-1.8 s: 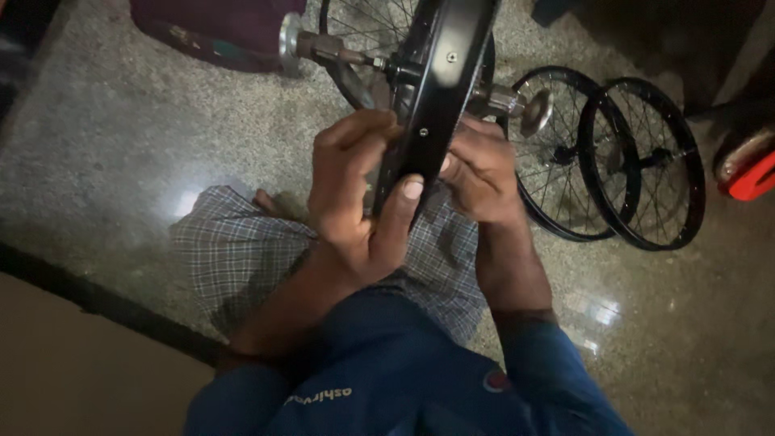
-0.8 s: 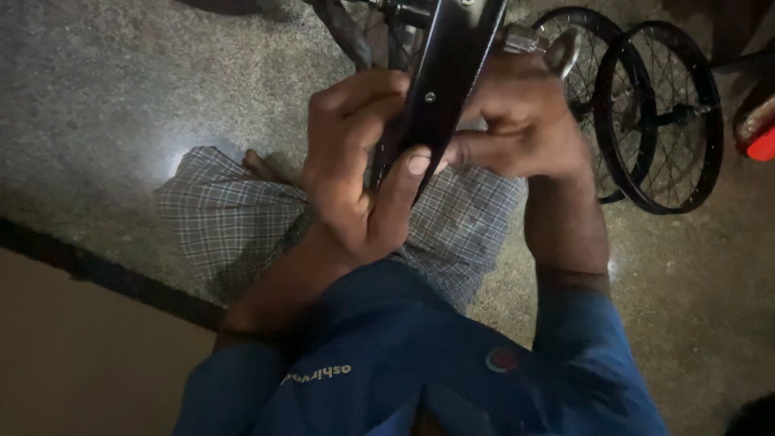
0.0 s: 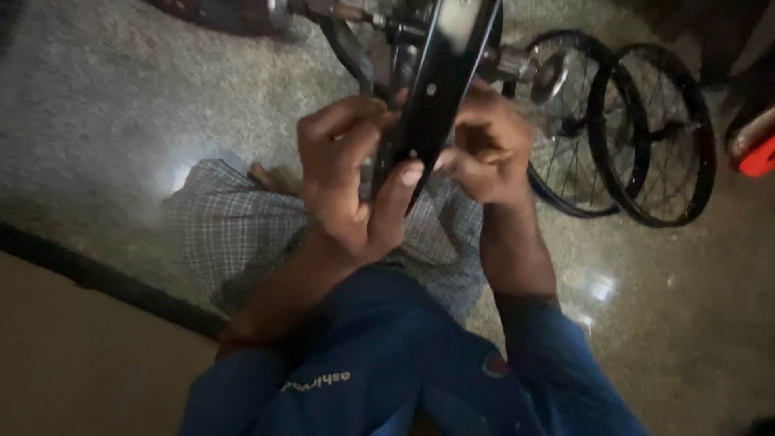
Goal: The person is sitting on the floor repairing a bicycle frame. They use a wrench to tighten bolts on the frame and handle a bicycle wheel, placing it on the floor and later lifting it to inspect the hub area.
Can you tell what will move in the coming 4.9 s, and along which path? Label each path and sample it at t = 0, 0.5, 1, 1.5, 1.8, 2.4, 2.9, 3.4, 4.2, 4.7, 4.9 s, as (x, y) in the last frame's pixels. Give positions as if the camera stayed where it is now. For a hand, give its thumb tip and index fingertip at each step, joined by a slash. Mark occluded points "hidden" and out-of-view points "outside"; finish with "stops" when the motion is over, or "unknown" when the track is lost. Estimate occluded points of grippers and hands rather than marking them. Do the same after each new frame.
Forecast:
black spoked bicycle wheel: (434, 79) (425, 75) (423, 84) (425, 132) (425, 132) (425, 132) (425, 132) (425, 132) (427, 86) (411, 95) (401, 105)
small metal spoke wrench: hidden hidden hidden hidden hidden hidden hidden hidden (432, 151) (439, 137) (435, 135)
left hand: (414, 163)/(385, 116) (403, 167)/(372, 115) (393, 196)/(367, 143) (384, 235)/(376, 178) (399, 240)/(399, 187) (361, 189)/(364, 134) (314, 147)/(321, 91) (312, 110)/(327, 51) (357, 81)/(396, 34) (349, 134)/(369, 134) (344, 112)/(353, 139)
right hand: (428, 149)/(422, 111) (388, 146)/(417, 125) (404, 177)/(412, 167) (479, 174)/(471, 159) (500, 251)/(493, 235) (516, 302)/(503, 292) (500, 280)/(485, 273) (492, 252)/(481, 244) (412, 141)/(408, 135) (410, 128)/(426, 114) (407, 129)/(430, 110)

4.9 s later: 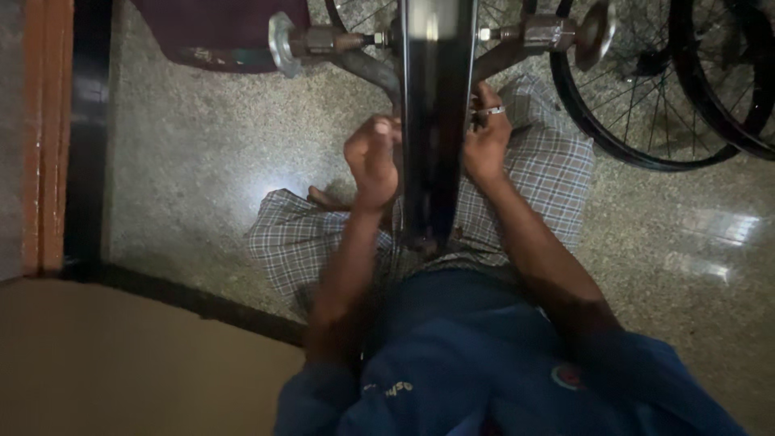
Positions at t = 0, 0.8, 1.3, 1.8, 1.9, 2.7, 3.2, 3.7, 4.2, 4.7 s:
black spoked bicycle wheel: (436, 103) (434, 113) (444, 115) (445, 116) (443, 117) (449, 118) (451, 120) (439, 115) stops
left hand: (383, 127)/(399, 149) (386, 163)/(386, 154) (395, 156)/(397, 140) (404, 163)/(401, 143) (406, 163)/(400, 142) (400, 170)/(406, 146) (404, 162)/(404, 146) (396, 162)/(402, 141) (392, 168)/(416, 108) (404, 157)/(403, 143)
right hand: (458, 114)/(478, 86) (452, 113)/(466, 86) (484, 106)/(470, 106) (476, 107)/(466, 107) (473, 107)/(464, 104) (468, 112)/(463, 113) (467, 115)/(463, 110) (468, 107)/(462, 104) (463, 109)/(457, 107) (462, 106)/(469, 83)

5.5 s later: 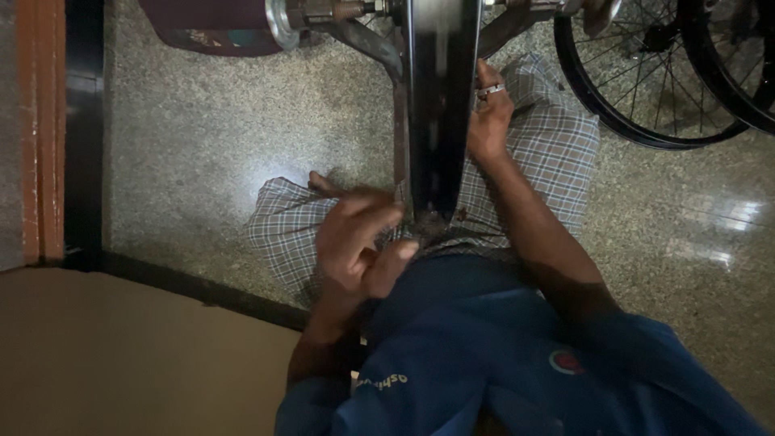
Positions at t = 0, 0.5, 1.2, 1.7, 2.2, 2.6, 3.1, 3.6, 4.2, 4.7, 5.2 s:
black spoked bicycle wheel: (441, 97) (430, 96) (412, 95) (405, 106) (412, 110) (418, 108) (448, 105) (535, 102) (490, 95) (472, 97) (433, 104)
small metal spoke wrench: (490, 90) (491, 90) (469, 131) hidden hidden hidden hidden hidden (433, 117) (425, 129) hidden
left hand: (410, 237)/(399, 213) (432, 220)/(417, 216) (401, 124)/(405, 112) (407, 116)/(412, 92) (416, 134)/(418, 122) (408, 132)/(419, 123) (423, 119)/(415, 125) (441, 155)/(432, 155) (447, 114)/(444, 107) (440, 127)/(429, 125) (419, 138)/(425, 125)
right hand: (458, 88)/(477, 59) (451, 92)/(479, 58) (465, 136)/(470, 133) (437, 131)/(423, 123) (427, 133)/(417, 127) (430, 136)/(424, 132) (447, 157)/(444, 143) (458, 176)/(454, 172) (460, 158)/(454, 147) (451, 168)/(445, 156) (445, 164)/(433, 148)

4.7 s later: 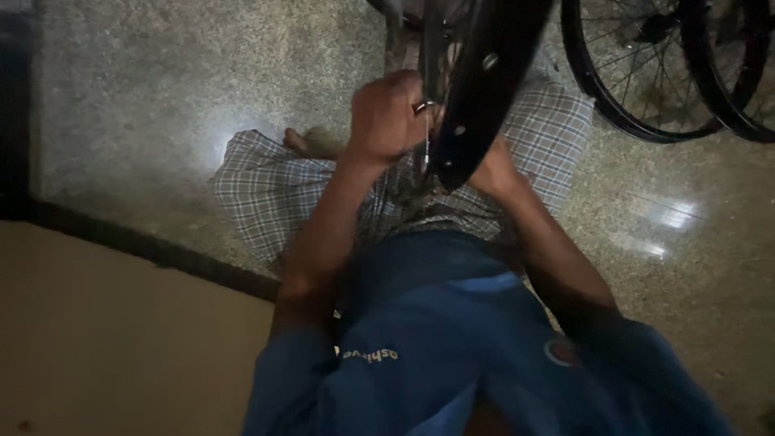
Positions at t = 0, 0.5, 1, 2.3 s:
black spoked bicycle wheel: (478, 79) (438, 80) (419, 71) (421, 68)
left hand: (440, 106)/(428, 103) (418, 116)/(426, 102) (419, 126)/(421, 110) (424, 82)/(422, 86)
right hand: (443, 153)/(437, 139) (438, 147)/(429, 128) (430, 152)/(426, 142) (449, 131)/(446, 128)

